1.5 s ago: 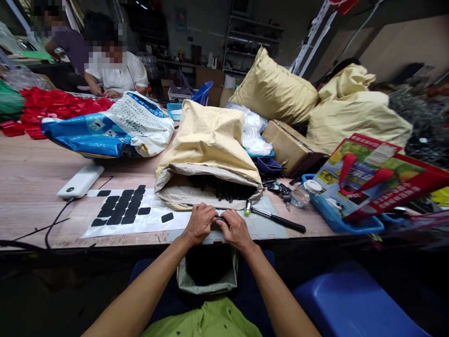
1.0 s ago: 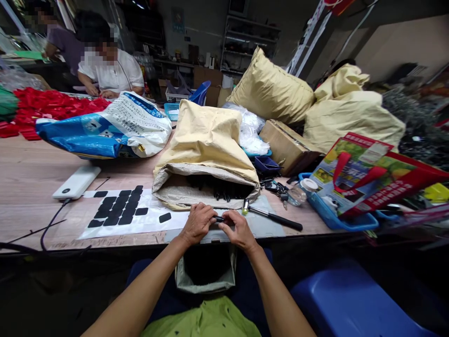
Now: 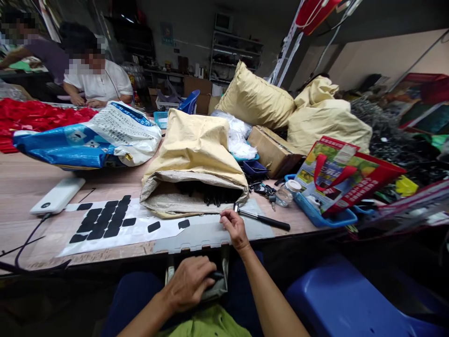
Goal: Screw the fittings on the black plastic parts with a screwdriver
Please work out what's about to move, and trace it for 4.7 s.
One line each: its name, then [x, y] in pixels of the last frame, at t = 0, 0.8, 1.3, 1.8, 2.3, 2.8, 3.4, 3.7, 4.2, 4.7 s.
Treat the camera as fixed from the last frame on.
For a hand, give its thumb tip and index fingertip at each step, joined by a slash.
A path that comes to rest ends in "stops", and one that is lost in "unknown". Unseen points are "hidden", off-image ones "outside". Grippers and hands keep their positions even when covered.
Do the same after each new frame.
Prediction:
small hammer with black handle: [261, 218] [261, 218] [261, 218] [262, 219] [251, 226] [228, 235] [260, 226] [260, 217] stops
black plastic clip part: hidden hidden [200, 213] [201, 221] [201, 221] [200, 220] [201, 219] [200, 219] [205, 222] [204, 222]
left hand: [210, 274]/[214, 270] [208, 194]/[205, 195] [200, 216]/[200, 212] [203, 223]/[202, 218] [202, 224]/[202, 219] [203, 224]/[202, 220] [200, 218]/[202, 220] [199, 217]/[201, 222] [202, 219]/[201, 224] [202, 223]/[204, 223]
right hand: [222, 218]/[221, 216] [219, 219]/[219, 222] [219, 219]/[219, 222] [239, 211]/[238, 207] [240, 218]/[237, 215] [215, 224]/[210, 217] [247, 217]/[241, 212] [248, 214]/[243, 209] [205, 225]/[208, 223] [203, 225]/[206, 226]

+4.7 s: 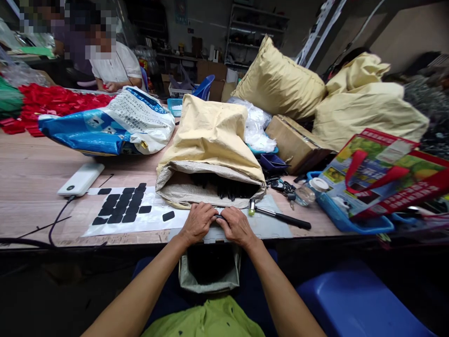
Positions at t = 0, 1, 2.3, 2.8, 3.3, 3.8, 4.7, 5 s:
small hammer with black handle: [279, 216] [279, 216] [279, 216] [279, 216] [279, 216] [279, 216] [279, 216] [266, 227]
left hand: [216, 217]/[218, 217] [216, 217]/[218, 216] [221, 250]/[221, 249] [209, 189]/[204, 188] [209, 187]/[205, 186] [210, 194]/[207, 195] [217, 216]/[215, 211] [217, 216]/[216, 210]
right hand: [218, 219]/[220, 221] [225, 225]/[225, 218] [231, 219]/[231, 218] [233, 216]/[232, 218] [232, 216]/[231, 218] [232, 215]/[231, 217] [264, 213]/[263, 207] [252, 216]/[247, 212]

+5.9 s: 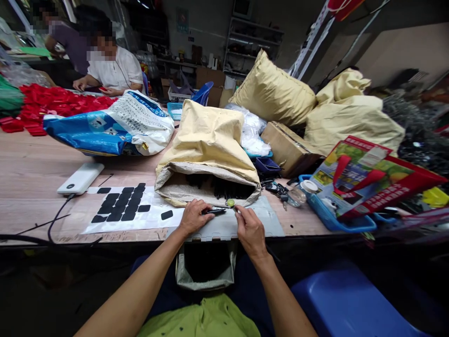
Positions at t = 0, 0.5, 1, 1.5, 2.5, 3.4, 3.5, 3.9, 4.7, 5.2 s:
small hammer with black handle: [250, 229] [272, 224] stops
black plastic clip part: [214, 211] [216, 211] [215, 214] [215, 213] [208, 209] [204, 213] [214, 231] hidden hidden hidden
left hand: [213, 215]/[212, 211] [212, 211]/[212, 211] [214, 212]/[215, 213] [210, 209]/[213, 211] [212, 212]/[211, 210] [205, 210]/[206, 211] [212, 234]/[214, 232] [206, 277]/[210, 270] [210, 195]/[205, 195] [214, 218]/[212, 213]
right hand: [239, 214]/[235, 206] [256, 213]/[253, 206] [216, 216]/[216, 216] [213, 214]/[215, 217] [216, 214]/[213, 215] [222, 208]/[216, 215] [222, 207]/[217, 215] [222, 208]/[217, 215] [223, 208]/[217, 216] [249, 210]/[248, 207]

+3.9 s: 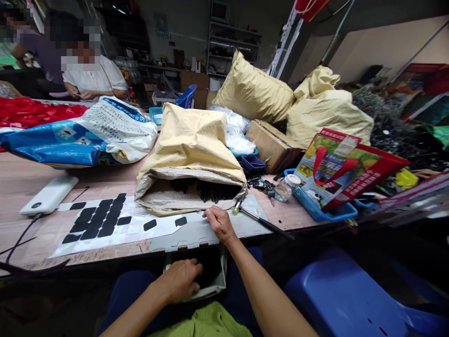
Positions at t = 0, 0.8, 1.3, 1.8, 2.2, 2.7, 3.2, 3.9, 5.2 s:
small hammer with black handle: [263, 222] [263, 222] [263, 222] [251, 226] [229, 235] [237, 232] [265, 219] stops
left hand: [196, 284]/[200, 277] [196, 198]/[192, 198] [201, 221]/[199, 216] [201, 223]/[199, 217] [200, 222]/[200, 217] [201, 222]/[201, 217] [198, 215]/[199, 219] [199, 221]/[199, 218] [197, 217]/[195, 226]
right hand: [207, 210]/[203, 218] [208, 210]/[203, 218] [235, 209]/[234, 206] [238, 220]/[235, 216] [216, 225]/[211, 218] [225, 223]/[221, 217] [254, 211]/[250, 207] [206, 221]/[203, 215] [199, 224]/[200, 218]

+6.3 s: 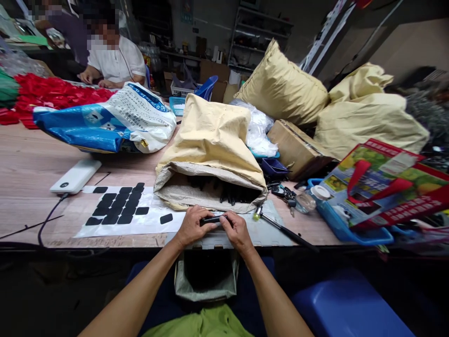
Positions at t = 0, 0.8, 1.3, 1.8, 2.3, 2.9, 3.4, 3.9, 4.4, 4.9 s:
small hammer with black handle: [284, 230] [284, 230] [284, 230] [284, 230] [284, 230] [284, 230] [276, 240] [243, 243] [263, 238] [298, 235]
left hand: [216, 224]/[215, 218] [214, 220]/[216, 219] [210, 223]/[214, 224] [204, 275]/[207, 273] [222, 205]/[219, 203] [213, 222]/[215, 218] [217, 223]/[216, 217] [216, 222]/[217, 217] [216, 221]/[217, 218] [216, 215]/[213, 225]
right hand: [221, 217]/[221, 223] [220, 218]/[217, 220] [221, 220]/[218, 224] [229, 215]/[223, 215] [237, 214]/[228, 214] [246, 214]/[240, 211] [264, 229]/[260, 225] [233, 229]/[225, 219] [252, 227]/[247, 217] [277, 216]/[274, 211]

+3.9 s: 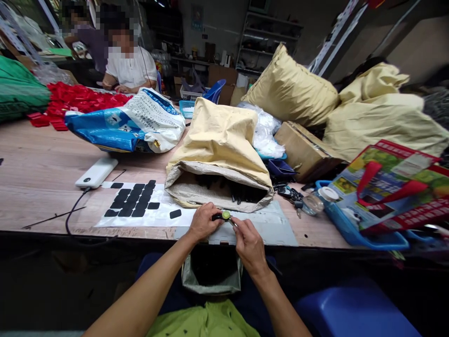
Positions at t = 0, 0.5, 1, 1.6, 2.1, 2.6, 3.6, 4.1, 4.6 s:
small hammer with black handle: [248, 240] [269, 236] [305, 236] stops
left hand: [223, 220]/[224, 215] [223, 218]/[224, 216] [223, 213]/[219, 222] [224, 219]/[221, 215] [225, 219]/[217, 220] [222, 218]/[220, 216] [226, 247]/[225, 250] [232, 198]/[228, 198] [227, 222]/[226, 218]
right hand: [239, 226]/[232, 216] [258, 225]/[253, 215] [284, 217]/[280, 211] [230, 217]/[226, 214] [225, 223]/[225, 226] [228, 228]/[224, 222] [239, 221]/[235, 222] [241, 220]/[237, 221] [282, 217]/[282, 212]

